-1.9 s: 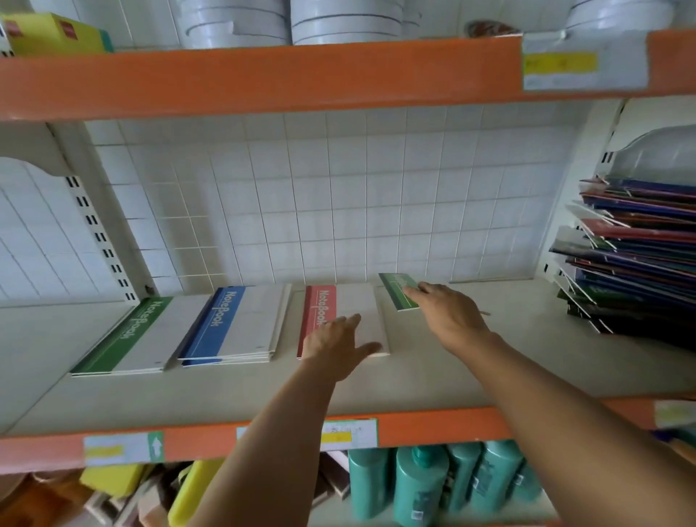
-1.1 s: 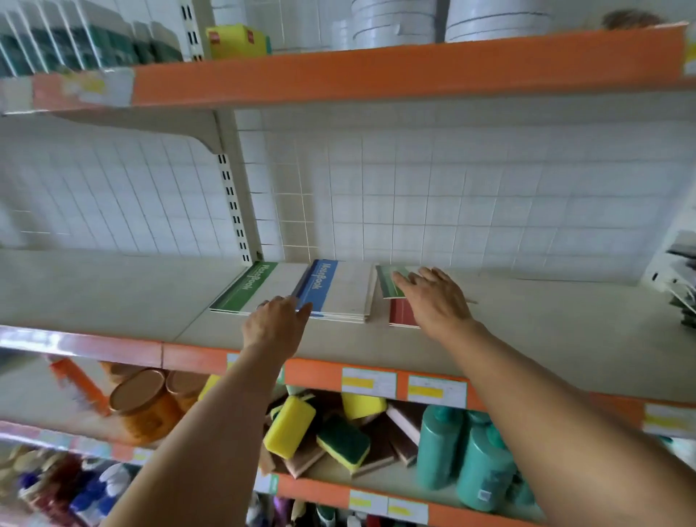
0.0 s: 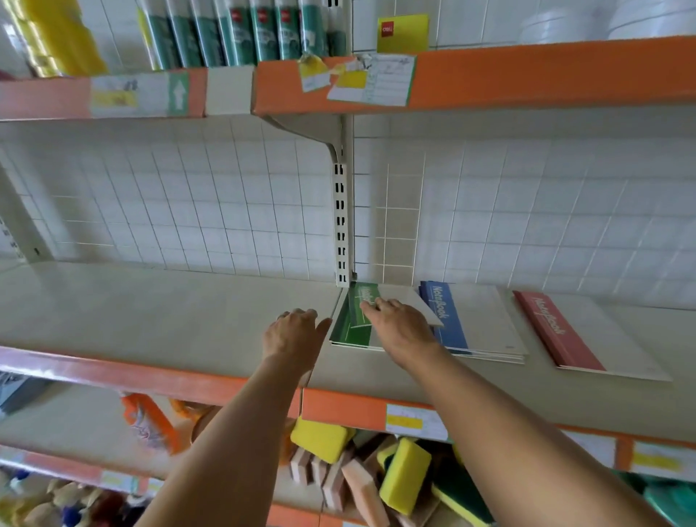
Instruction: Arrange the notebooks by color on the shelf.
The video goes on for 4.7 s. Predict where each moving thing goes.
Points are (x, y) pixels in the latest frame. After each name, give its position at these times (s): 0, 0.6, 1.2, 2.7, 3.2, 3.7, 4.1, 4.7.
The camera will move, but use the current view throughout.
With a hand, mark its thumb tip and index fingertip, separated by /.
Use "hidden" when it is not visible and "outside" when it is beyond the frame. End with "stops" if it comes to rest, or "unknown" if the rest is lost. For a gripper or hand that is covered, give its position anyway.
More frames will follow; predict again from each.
left hand: (328, 314)/(314, 316) (320, 308)/(310, 310) (321, 306)/(312, 306) outside outside outside outside outside
right hand: (390, 324)/(364, 291) (342, 343)/(354, 319) (351, 338)/(367, 314) unknown

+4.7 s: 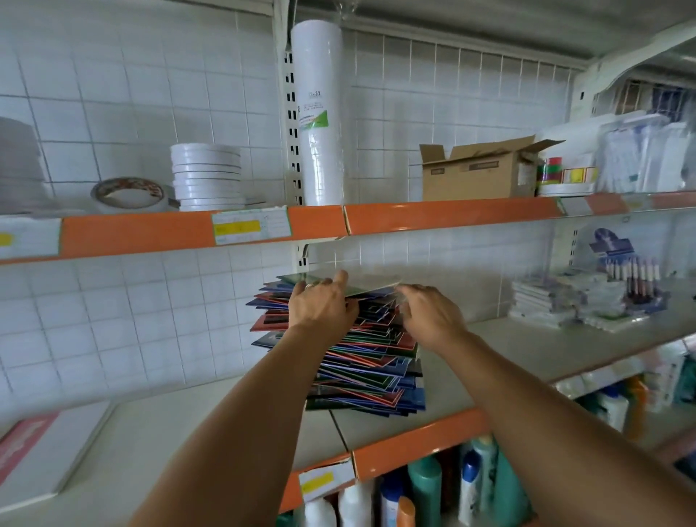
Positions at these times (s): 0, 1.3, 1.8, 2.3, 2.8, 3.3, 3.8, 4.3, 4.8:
green and white notebook: (339, 285) (313, 285) (280, 298) (180, 395) outside outside outside outside outside
blue and white notebook: hidden (366, 292) (362, 288) (311, 317) (180, 425) outside outside outside outside
left hand: (354, 297)/(342, 279) (301, 298)/(309, 282) (282, 315)/(299, 284) (186, 419)/(201, 373) outside outside outside outside outside
right hand: (405, 299)/(396, 283) (412, 295)/(391, 279) (398, 300)/(369, 275) (364, 332)/(311, 307) (211, 459)/(133, 441) outside outside outside outside

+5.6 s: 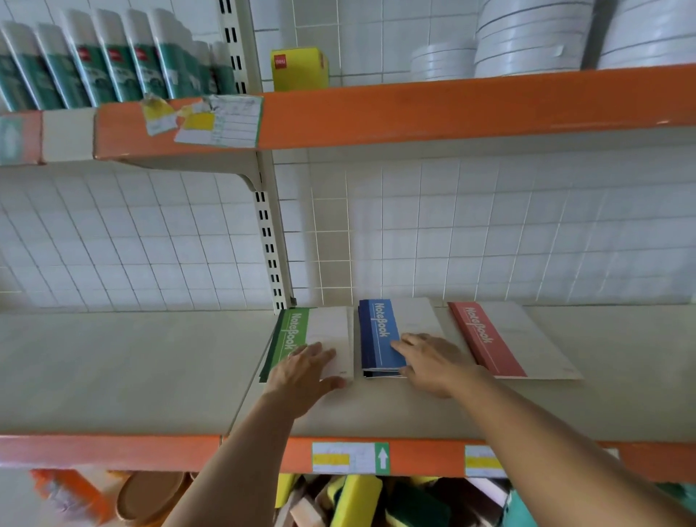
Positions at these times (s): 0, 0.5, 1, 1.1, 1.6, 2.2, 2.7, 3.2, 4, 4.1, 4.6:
left hand: (347, 375)/(335, 342) (351, 369)/(339, 337) (438, 380)/(419, 361) (490, 396)/(466, 375) outside outside outside outside outside outside outside
right hand: (398, 364)/(390, 335) (406, 365)/(408, 333) (538, 409)/(536, 375) (617, 442)/(610, 400) outside outside outside outside outside outside outside

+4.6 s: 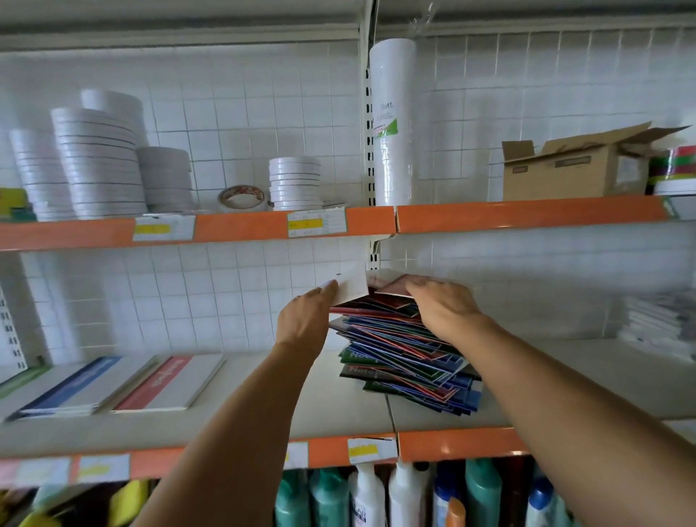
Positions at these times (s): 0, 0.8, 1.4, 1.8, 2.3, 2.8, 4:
blue and white notebook: (335, 291) (174, 396) (5, 467) (23, 433) (58, 397) (77, 389) (92, 382)
red and white notebook: (400, 283) (276, 336) (162, 398) (162, 384) (170, 376) (166, 383) (172, 380)
left hand: (311, 306)/(331, 279) (144, 429)/(170, 387) outside outside/(12, 418) (16, 414)/(52, 384) (40, 401)/(70, 381) (86, 405)/(96, 380)
right hand: (432, 297)/(407, 279) (299, 353)/(246, 328) (164, 423)/(118, 390) (148, 402)/(118, 378) (160, 390)/(140, 374) (134, 412)/(140, 387) (141, 408)/(164, 384)

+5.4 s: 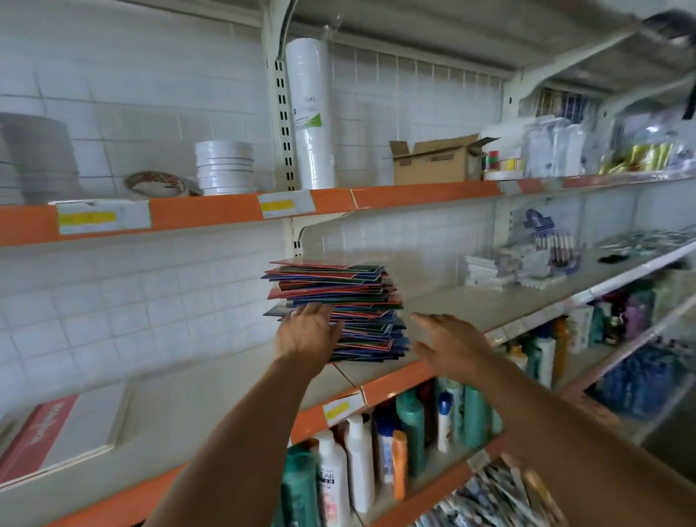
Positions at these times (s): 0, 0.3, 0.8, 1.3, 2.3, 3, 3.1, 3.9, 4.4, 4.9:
red and white notebook: (326, 265) (326, 265) (338, 257) (336, 263) (288, 282) (83, 453) (18, 521) outside (38, 449) (71, 432)
gray and white notebook: hidden hidden hidden hidden (352, 267) (242, 365) (219, 395) (150, 418) (201, 396) (189, 397)
left hand: (341, 316)/(331, 305) (349, 266)/(342, 249) (357, 264)/(349, 256) (337, 266)/(332, 265) (291, 290)/(298, 267) (93, 482)/(100, 420) outside/(32, 486) outside (13, 468)/(51, 423) (58, 444)/(84, 412)
right hand: (406, 340)/(408, 308) (405, 290)/(400, 267) (399, 268)/(375, 244) (394, 266)/(375, 243) (389, 268)/(349, 246) (293, 355)/(233, 344) (272, 395)/(201, 376) (172, 430)/(134, 404) (209, 406)/(187, 392) (160, 439)/(175, 407)

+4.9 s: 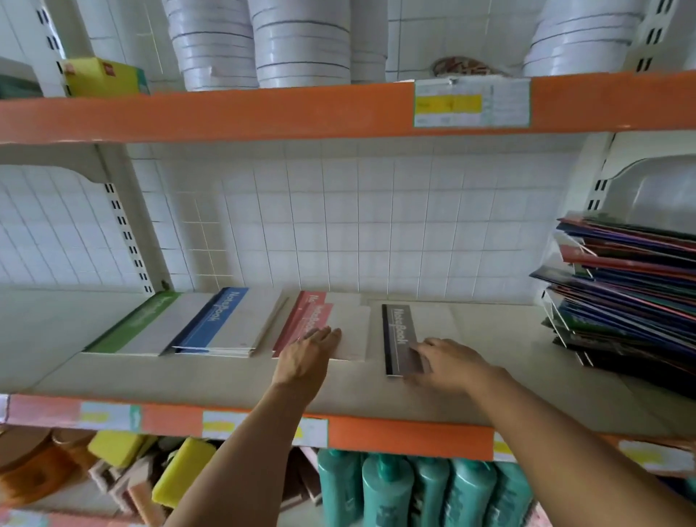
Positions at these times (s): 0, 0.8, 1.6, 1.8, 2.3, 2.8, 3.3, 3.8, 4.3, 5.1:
gray and white notebook: hidden hidden hidden hidden (655, 226) (655, 226) (641, 228) (607, 219) (599, 217) (526, 258)
left hand: (324, 341)/(341, 319) (345, 352)/(337, 321) (475, 352)/(452, 331) (569, 360)/(532, 330) outside outside outside outside outside (685, 316)/(678, 262)
right hand: (399, 374)/(408, 343) (396, 353)/(404, 327) (570, 386)/(570, 352) outside/(689, 368) outside outside outside outside outside outside

